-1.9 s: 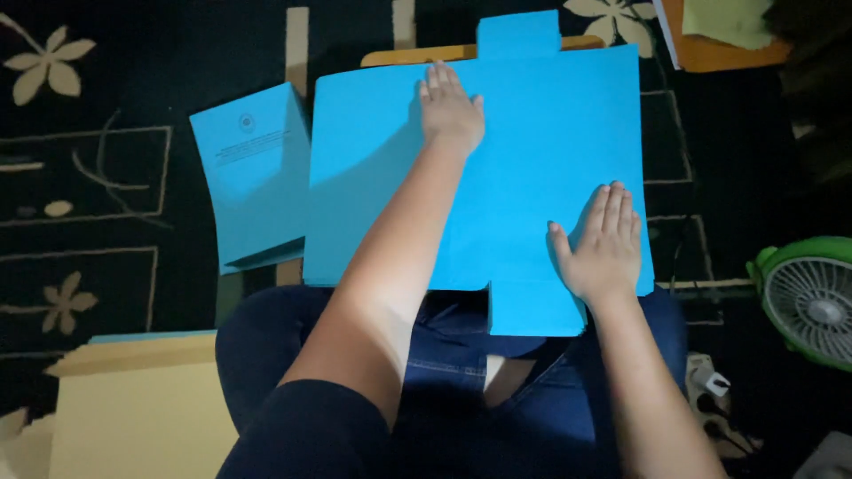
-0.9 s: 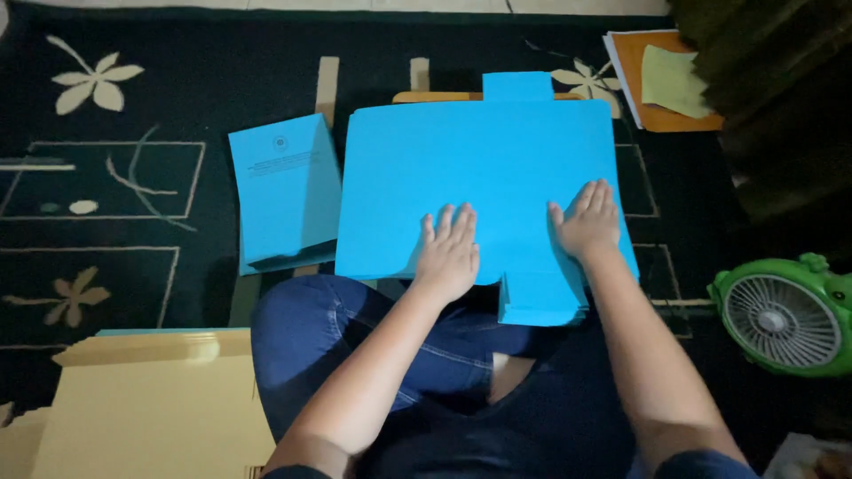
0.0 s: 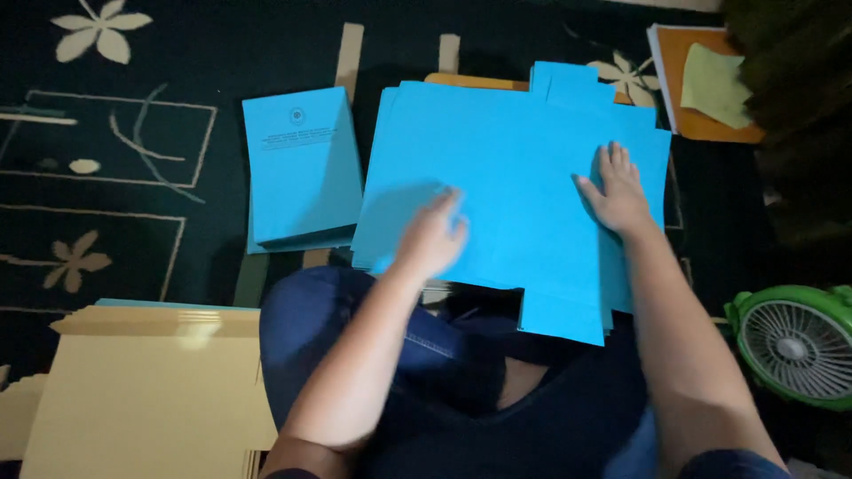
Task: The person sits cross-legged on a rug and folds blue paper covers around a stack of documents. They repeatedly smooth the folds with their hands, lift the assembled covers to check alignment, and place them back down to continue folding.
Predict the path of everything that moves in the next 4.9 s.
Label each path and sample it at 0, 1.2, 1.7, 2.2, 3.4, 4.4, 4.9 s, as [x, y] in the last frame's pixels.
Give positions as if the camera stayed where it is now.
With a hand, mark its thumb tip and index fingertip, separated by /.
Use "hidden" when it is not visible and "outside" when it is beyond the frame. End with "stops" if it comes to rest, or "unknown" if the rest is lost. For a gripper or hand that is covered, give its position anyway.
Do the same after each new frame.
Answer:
left hand: [459, 220]/[460, 193] [392, 209]/[363, 209] [347, 155]/[353, 170] [362, 153]/[380, 167] [402, 268]/[405, 264] [368, 163]/[369, 169] [405, 164]/[385, 167]
right hand: [583, 174]/[604, 144] [644, 298]/[672, 267] [726, 212]/[669, 229] [679, 209]/[642, 225] [448, 96]/[464, 102] [691, 227]/[660, 228] [724, 224]/[685, 225]

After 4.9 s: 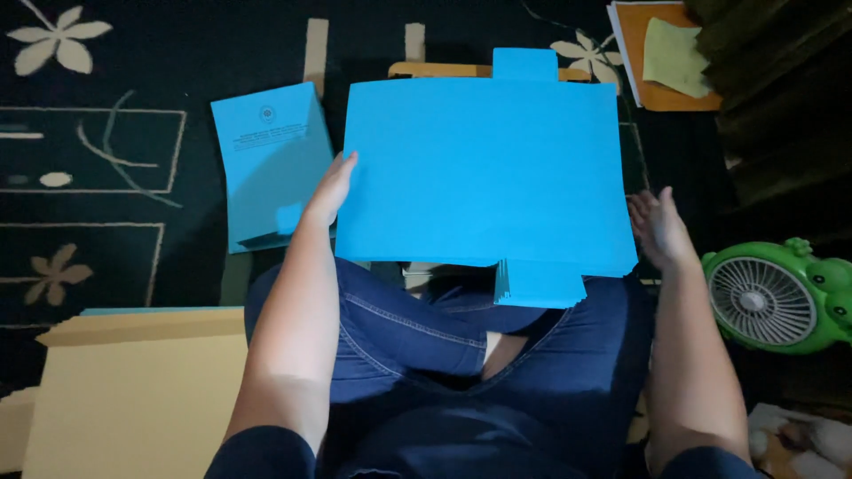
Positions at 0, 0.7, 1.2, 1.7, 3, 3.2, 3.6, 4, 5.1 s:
stack of unfolded blue folders: [485, 173] [478, 169] [487, 163] [478, 169] [429, 156] stops
blue printed paper folder: [273, 162] [273, 162] [273, 162] [273, 162] [273, 162] [276, 152] [277, 152] [282, 153] [588, 151]
left hand: [365, 145]/[349, 151] [359, 167]/[354, 168] [362, 155]/[358, 152] [363, 160]/[356, 160] [288, 149]/[285, 145] [233, 185]/[224, 188] [242, 192]/[219, 203] [235, 191]/[218, 193] [487, 191]/[493, 178]
right hand: [671, 185]/[640, 190] [606, 207]/[603, 203] [614, 208]/[615, 199] [529, 222]/[541, 182] [350, 225]/[361, 203] [297, 222]/[304, 193] [297, 242]/[313, 210] [304, 249]/[317, 212] [620, 206]/[627, 181]

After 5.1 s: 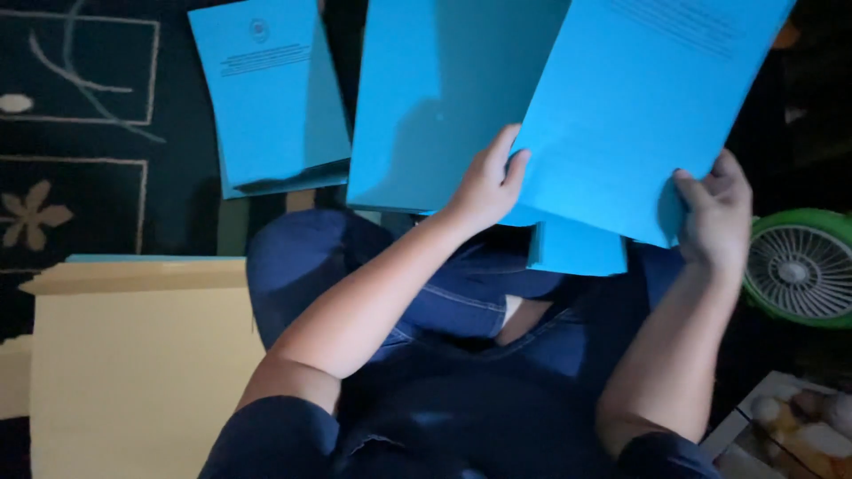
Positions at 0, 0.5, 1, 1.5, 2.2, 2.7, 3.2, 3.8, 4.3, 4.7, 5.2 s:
blue printed paper folder: [646, 100] [601, 121] [601, 119] [598, 117] [603, 112] [568, 114] [515, 115] [511, 109] [513, 112] [516, 114] [518, 117]
left hand: [529, 151]/[537, 134] [517, 172]/[522, 132] [518, 185]/[521, 132] [514, 186]/[519, 132] [513, 187]/[517, 133] [484, 161]/[498, 119] [449, 117]/[434, 69] [481, 150]/[485, 116] [475, 152]/[473, 112] stops
right hand: [682, 172]/[695, 141] [662, 173]/[686, 145] [654, 169]/[681, 141] [669, 172]/[672, 161] [685, 167]/[674, 169] [525, 186]/[504, 159] [497, 210]/[492, 164] [488, 135]/[498, 96] [485, 100]/[501, 63] [475, 43]/[498, 10] [538, 186]/[547, 157]

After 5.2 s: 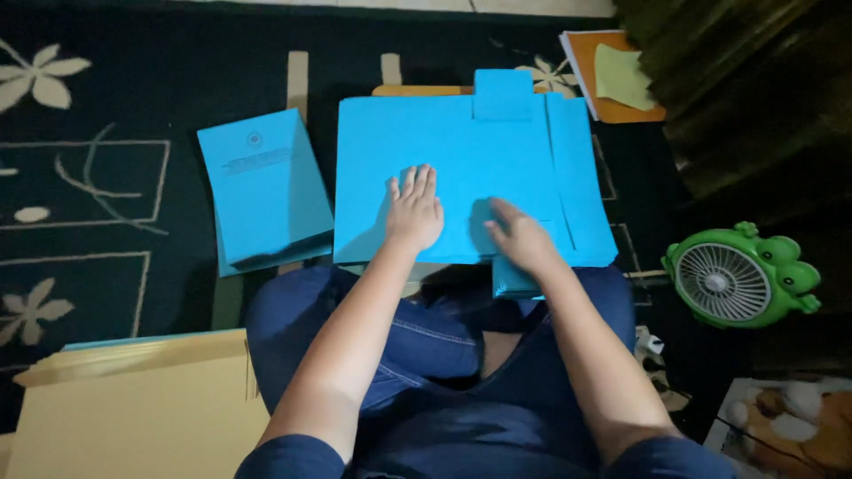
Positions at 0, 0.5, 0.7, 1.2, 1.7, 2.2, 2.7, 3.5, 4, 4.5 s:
left hand: [435, 202]/[433, 173] [467, 206]/[440, 177] [478, 207]/[459, 176] [467, 208]/[466, 181] [470, 209]/[467, 182] [467, 208]/[465, 184] [467, 212]/[467, 187] [468, 205]/[469, 181] stops
right hand: [488, 225]/[491, 204] [586, 227]/[590, 218] [605, 232]/[617, 210] [555, 207]/[567, 185] [536, 127]/[549, 107] [549, 174]/[561, 152] [550, 187]/[562, 163] [556, 191]/[550, 173] [545, 240]/[559, 261] [519, 212]/[533, 207]

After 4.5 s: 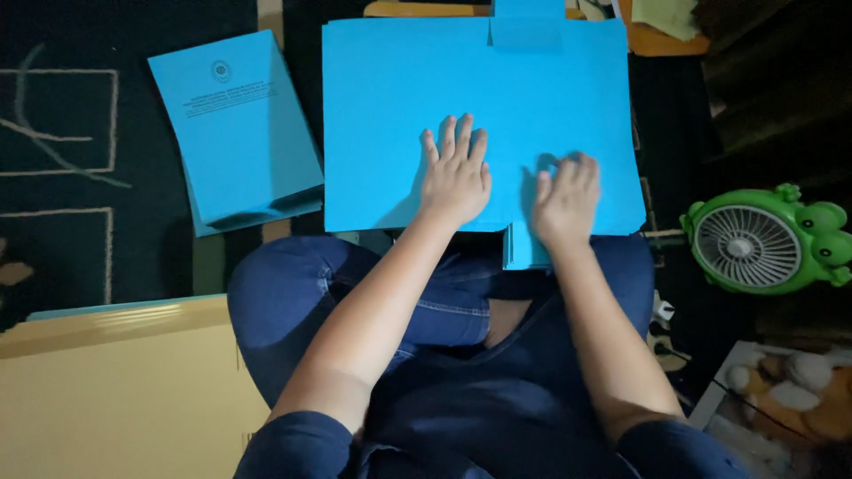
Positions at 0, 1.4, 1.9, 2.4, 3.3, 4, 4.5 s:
stack of unfolded blue folders: hidden hidden hidden hidden [481, 137] [475, 129] [424, 102]
blue printed paper folder: [479, 125] [479, 121] [475, 121] [480, 123] [479, 130] [472, 124] [424, 102]
left hand: [483, 163]/[484, 134] [485, 166]/[483, 130] [482, 163]/[482, 129] [450, 153]/[455, 131] [352, 119]/[320, 108] [350, 128]/[337, 116] [183, 161]/[179, 164]
right hand: [539, 174]/[556, 168] [493, 40]/[515, 11] [563, 60]/[593, 38] [572, 141]/[606, 122] [624, 133]/[616, 163] [622, 124]/[642, 110] [271, 215]/[259, 183]

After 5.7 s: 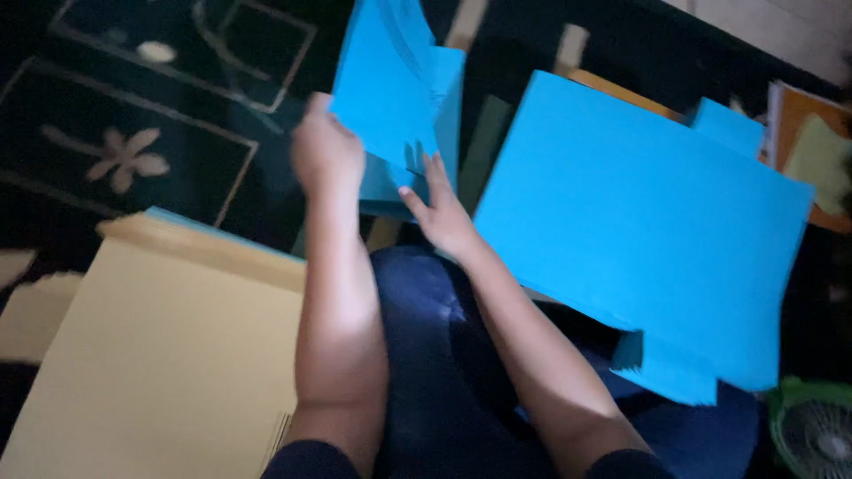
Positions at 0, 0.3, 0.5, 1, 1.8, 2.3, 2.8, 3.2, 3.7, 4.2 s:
blue printed paper folder: [389, 82] [637, 101] [829, 206] [706, 240] [702, 242] [698, 241] [713, 234] [671, 224] [636, 213] [632, 211]
left hand: [331, 123]/[336, 109] [567, 153]/[564, 148] [704, 263]/[696, 257] [645, 251]/[653, 237] [653, 291]/[664, 247] [645, 290]/[657, 249] [624, 261]/[646, 253] [621, 221]/[643, 206] [640, 257]/[656, 226] [632, 259]/[648, 233]
right hand: [400, 185]/[423, 154] [759, 215]/[752, 187] outside [793, 321]/[809, 307] [769, 331]/[774, 325] [761, 326]/[768, 320] [738, 296]/[709, 282] [627, 288]/[625, 249] [620, 301]/[632, 256] [631, 306]/[640, 258]

